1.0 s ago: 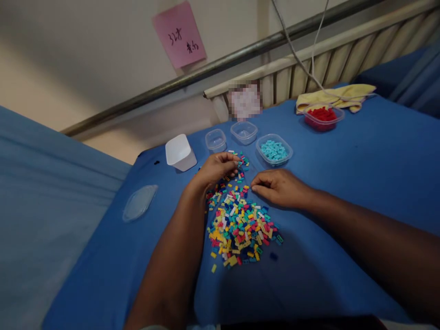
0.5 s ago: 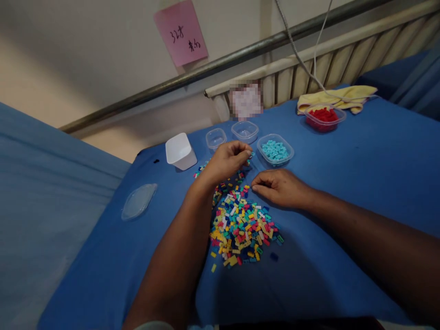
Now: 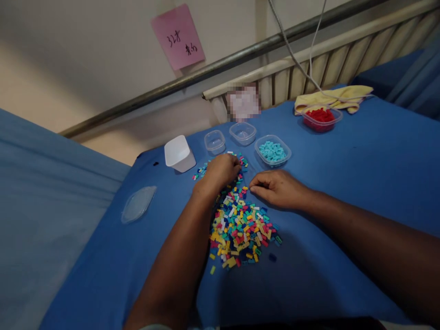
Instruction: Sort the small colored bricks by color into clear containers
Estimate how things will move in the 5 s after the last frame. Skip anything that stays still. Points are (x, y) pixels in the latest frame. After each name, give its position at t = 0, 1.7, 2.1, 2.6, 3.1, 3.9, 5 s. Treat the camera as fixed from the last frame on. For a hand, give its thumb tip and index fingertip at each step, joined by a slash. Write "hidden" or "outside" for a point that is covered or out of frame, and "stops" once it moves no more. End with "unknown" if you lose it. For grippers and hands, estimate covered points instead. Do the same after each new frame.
left hand: (236, 166)/(238, 169) (220, 176)/(223, 171) (208, 183)/(209, 181) (207, 184)/(210, 179) (203, 184)/(210, 180) (207, 179)/(206, 174) (251, 142)/(258, 137)

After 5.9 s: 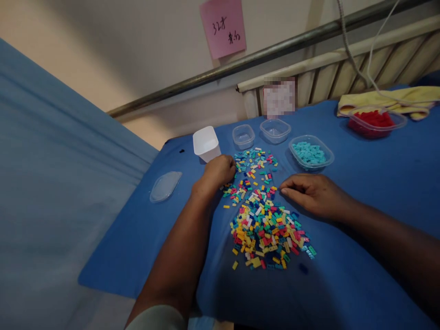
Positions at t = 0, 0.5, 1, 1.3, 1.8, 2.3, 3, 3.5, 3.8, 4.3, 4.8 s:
left hand: (232, 168)/(235, 170) (238, 167)/(247, 165) (239, 172)/(243, 167) (236, 171)/(242, 170) (241, 170)/(245, 168) (240, 172)/(243, 174) (288, 148)/(294, 146) (236, 147)/(239, 145) (217, 164)/(220, 162) (226, 166)/(230, 162) (217, 166)/(221, 160)

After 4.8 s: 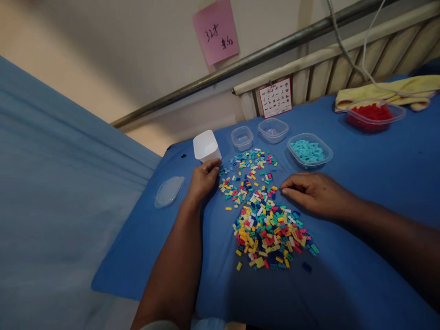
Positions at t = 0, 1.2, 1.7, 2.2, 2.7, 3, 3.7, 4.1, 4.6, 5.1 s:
small light blue brick: hidden hidden hidden hidden hidden (232, 180) (269, 156) (295, 134) hidden hidden
left hand: (218, 169)/(222, 162) (217, 175)/(225, 171) (225, 170)/(231, 165) (226, 174)/(227, 175) (228, 183)/(231, 183) (228, 183)/(233, 183) (271, 157)/(270, 158) (293, 136)/(299, 134) (228, 158)/(237, 154) (231, 164)/(236, 163)

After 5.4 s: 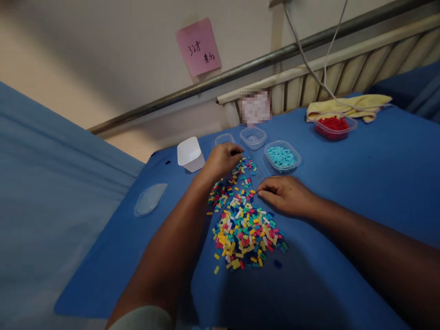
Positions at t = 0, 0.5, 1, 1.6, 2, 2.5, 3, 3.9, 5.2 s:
left hand: (240, 157)/(244, 154) (257, 144)/(263, 141) (220, 173)/(231, 165) (228, 174)/(229, 172) (227, 174)/(232, 172) (232, 174)/(237, 173) (227, 179)/(233, 178) (255, 158)/(262, 152) (226, 167)/(234, 161)

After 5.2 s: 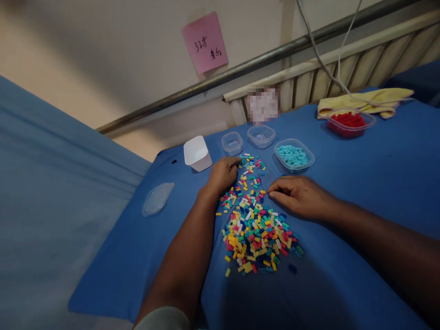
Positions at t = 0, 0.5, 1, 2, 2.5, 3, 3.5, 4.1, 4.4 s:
small light blue brick: hidden hidden hidden (230, 160) (264, 151) hidden hidden hidden hidden
left hand: (234, 166)/(242, 159) (222, 169)/(228, 169) (230, 174)/(235, 165) (232, 161)/(231, 159) (267, 152)/(264, 152) (240, 146)/(241, 145) (237, 170)/(245, 164) (233, 173)/(238, 172) (234, 173)/(239, 175)

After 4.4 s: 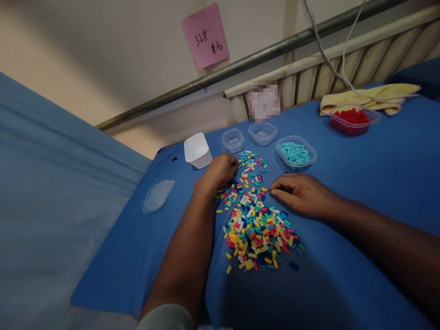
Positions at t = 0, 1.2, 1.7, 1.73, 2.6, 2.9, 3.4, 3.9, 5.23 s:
left hand: (234, 170)/(239, 173) (236, 170)/(245, 166) (233, 172)/(244, 165) (234, 172)/(245, 166) (286, 153)/(284, 153) (285, 137)/(287, 133) (241, 158)/(243, 157) (240, 158)/(243, 154) (289, 152)/(293, 151)

